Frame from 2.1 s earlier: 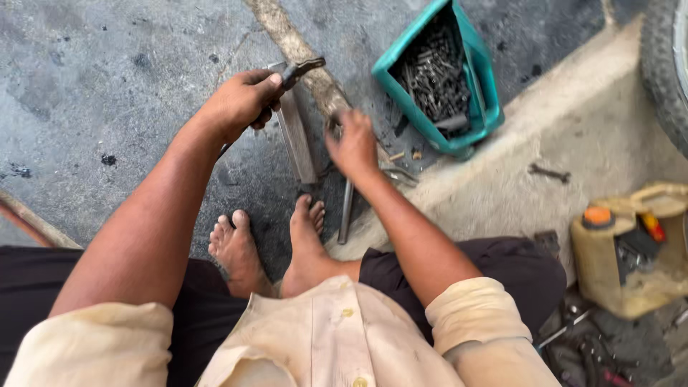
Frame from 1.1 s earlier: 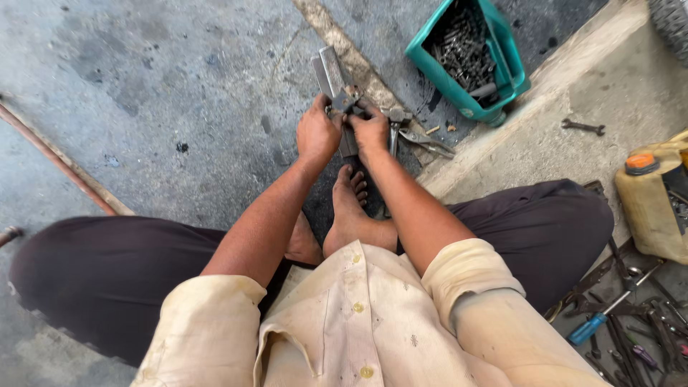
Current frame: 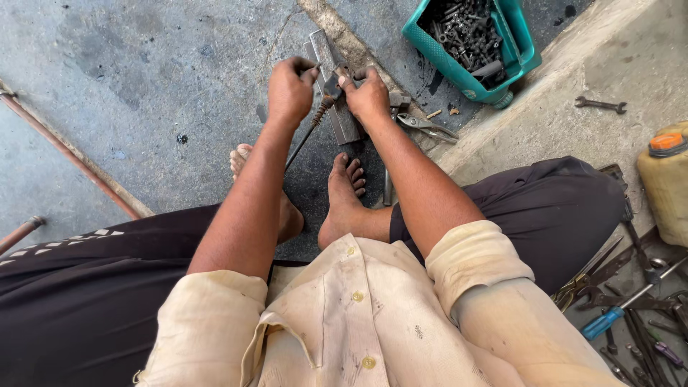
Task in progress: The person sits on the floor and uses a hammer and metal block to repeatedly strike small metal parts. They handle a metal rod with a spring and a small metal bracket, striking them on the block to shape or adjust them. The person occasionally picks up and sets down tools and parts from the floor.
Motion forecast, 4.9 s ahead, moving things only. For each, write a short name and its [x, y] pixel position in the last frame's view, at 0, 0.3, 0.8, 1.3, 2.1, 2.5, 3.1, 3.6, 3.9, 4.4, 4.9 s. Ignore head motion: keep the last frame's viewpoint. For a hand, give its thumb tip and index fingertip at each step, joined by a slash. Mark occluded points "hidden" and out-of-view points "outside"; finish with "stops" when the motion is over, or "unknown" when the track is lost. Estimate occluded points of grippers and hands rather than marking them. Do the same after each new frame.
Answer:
steel ball-peen hammer: [391, 134] [391, 134] [391, 134] [391, 115] [341, 63] [347, 67] [329, 56] [329, 55] [342, 73] [341, 74] [349, 79]
metal rod with spring: [316, 120] [323, 107] hidden hidden hidden hidden hidden hidden hidden hidden hidden
left hand: [314, 72]/[313, 70] [331, 73]/[328, 70] [335, 78]/[333, 75] [338, 78]/[336, 75] [337, 81]/[336, 80] [337, 82]/[335, 80] [336, 84]/[336, 80] [336, 84]/[336, 81] [336, 85]/[334, 82] [330, 90]/[330, 86] [330, 89]/[329, 82]
right hand: [340, 79]/[359, 76] [341, 77]/[356, 78] [342, 77]/[355, 80] [386, 125]/[401, 110] [368, 102]/[379, 74] [372, 99]/[380, 77] [365, 88]/[377, 61] [367, 90]/[379, 62] [370, 103]/[379, 83] [368, 104]/[381, 84] [369, 107]/[382, 89]

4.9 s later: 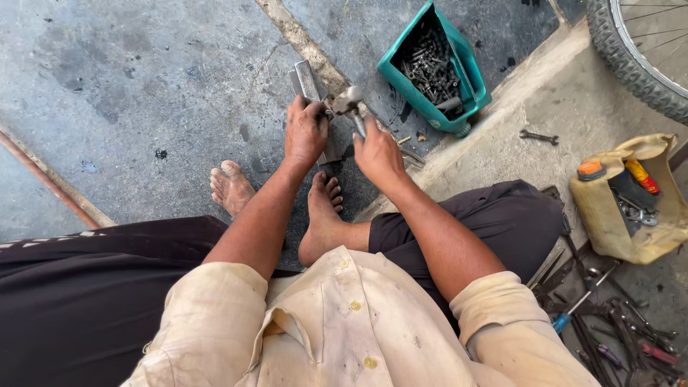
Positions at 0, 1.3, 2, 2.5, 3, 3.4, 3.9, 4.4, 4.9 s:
steel ball-peen hammer: [355, 114] [389, 142] stops
metal pliers: [412, 157] [412, 157] [412, 157] [391, 147] [419, 68] [407, 149] [408, 151] [387, 175] [404, 122]
metal rod with spring: hidden hidden [267, 130] [299, 84] [319, 119] [309, 119] [298, 120] [288, 120] [301, 131]
small metal bracket: [326, 106] [267, 95] [297, 81] [306, 81] [333, 40] [382, 66] [389, 80] [260, 28] [289, 67]
thin metal pin: hidden hidden hidden hidden [322, 62] [364, 104] [368, 116] [290, 81] [290, 81]
small dark metal nut: hidden [319, 110] [300, 134] [286, 153] stops
left hand: [323, 120]/[322, 114] [249, 92]/[243, 94] [282, 64]/[287, 70] [322, 94]/[299, 58] [315, 12]/[334, 57] [399, 68]/[376, 102] [413, 87]/[382, 116] outside/[262, 37] [266, 35]/[292, 74]
right hand: [358, 139]/[369, 125] [320, 123]/[321, 109] [321, 121]/[326, 112] [403, 154]/[402, 142] [410, 99]/[417, 88] [408, 168]/[397, 164] [410, 170]/[398, 171] [405, 197]/[416, 191] [399, 136]/[415, 126]

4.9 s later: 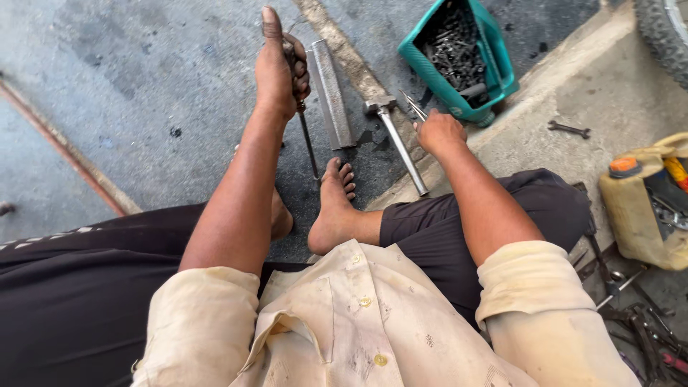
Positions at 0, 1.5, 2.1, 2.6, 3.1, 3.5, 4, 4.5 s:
metal pliers: [417, 110] [415, 130] stops
metal rod with spring: [303, 120] [349, 97] [334, 108] [349, 112] [334, 108] [314, 146] [306, 114] hidden
small metal bracket: [288, 52] [330, 74] [244, 104] [185, 125] stops
left hand: [263, 18]/[293, 59] [325, 67]/[325, 63] [225, 71]/[195, 73] [345, 99]/[353, 78] [328, 106]/[325, 87] [307, 133]/[296, 121] [301, 113]/[290, 101] unknown
right hand: [411, 124]/[428, 114] [338, 113]/[339, 111] [321, 127]/[329, 127] [327, 122]/[328, 124] [339, 142]/[344, 140] [552, 137]/[563, 121] [604, 212]/[607, 213] [557, 204]/[567, 206]

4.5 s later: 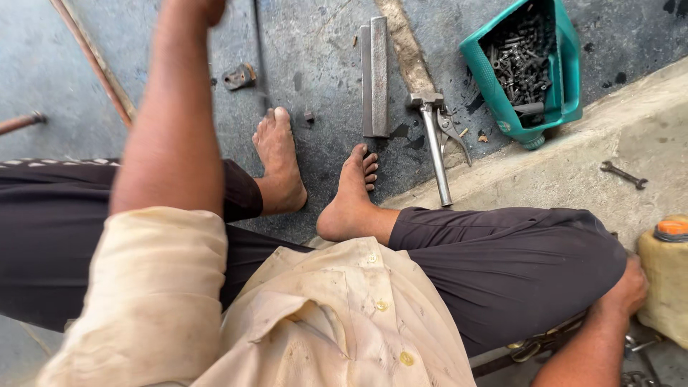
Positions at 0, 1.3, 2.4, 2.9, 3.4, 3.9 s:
steel ball-peen hammer: [432, 138] [434, 142] [429, 133] [418, 88] [411, 74] [400, 69]
thin metal pin: [355, 42] hidden hidden [352, 54] [356, 67] [354, 58]
right hand: [607, 251]/[617, 256] [424, 121]/[431, 101] [417, 126]/[435, 115] [409, 77]/[422, 71] [403, 75]/[419, 67] [400, 71]/[415, 55]

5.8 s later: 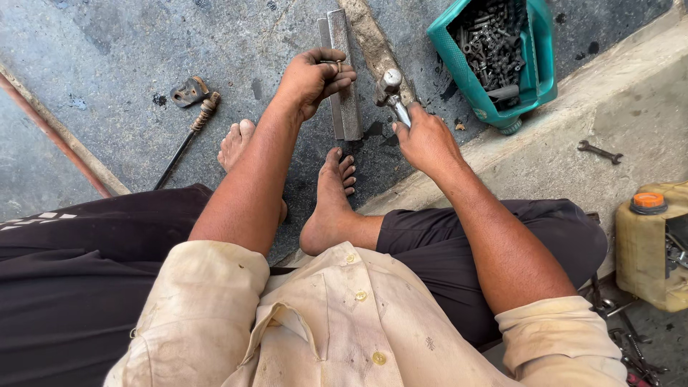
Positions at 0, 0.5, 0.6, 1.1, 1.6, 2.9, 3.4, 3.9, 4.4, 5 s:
steel ball-peen hammer: [396, 101] [395, 105] [395, 105] [385, 84] [364, 83] [371, 54] [355, 82] [356, 77] [374, 62] [369, 69]
thin metal pin: [332, 62] [335, 72] [337, 73] [343, 75] [343, 76] [338, 65] [335, 79] [335, 76] [337, 69] [336, 75]
left hand: [332, 65]/[341, 54] [336, 78]/[342, 67] [337, 81]/[341, 70] [343, 79]/[338, 76] [339, 80]/[336, 78] [334, 74]/[330, 72] stops
right hand: [399, 128]/[410, 122] [397, 130]/[409, 124] [397, 130]/[409, 126] [381, 108]/[391, 99] [368, 107]/[381, 83] [365, 92]/[378, 73] [363, 98]/[374, 77] [362, 104]/[373, 86] [373, 89]/[387, 75] [367, 95]/[380, 78]

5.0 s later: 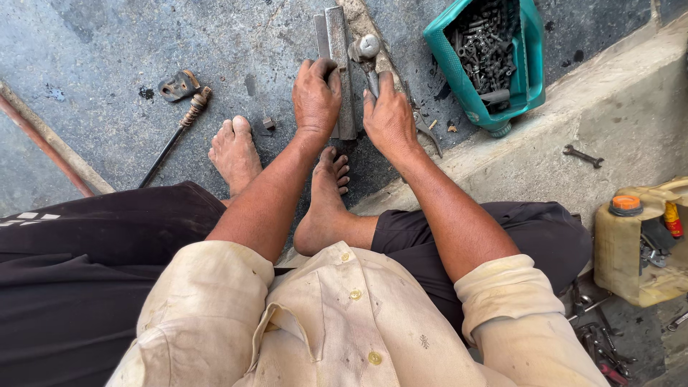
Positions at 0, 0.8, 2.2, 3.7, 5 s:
steel ball-peen hammer: [370, 67] [367, 68] [391, 63] [363, 68] [353, 77]
right hand: [366, 93]/[380, 76] [367, 94]/[377, 79] [383, 85]/[395, 78] [362, 96]/[376, 74] [361, 103]/[373, 84]

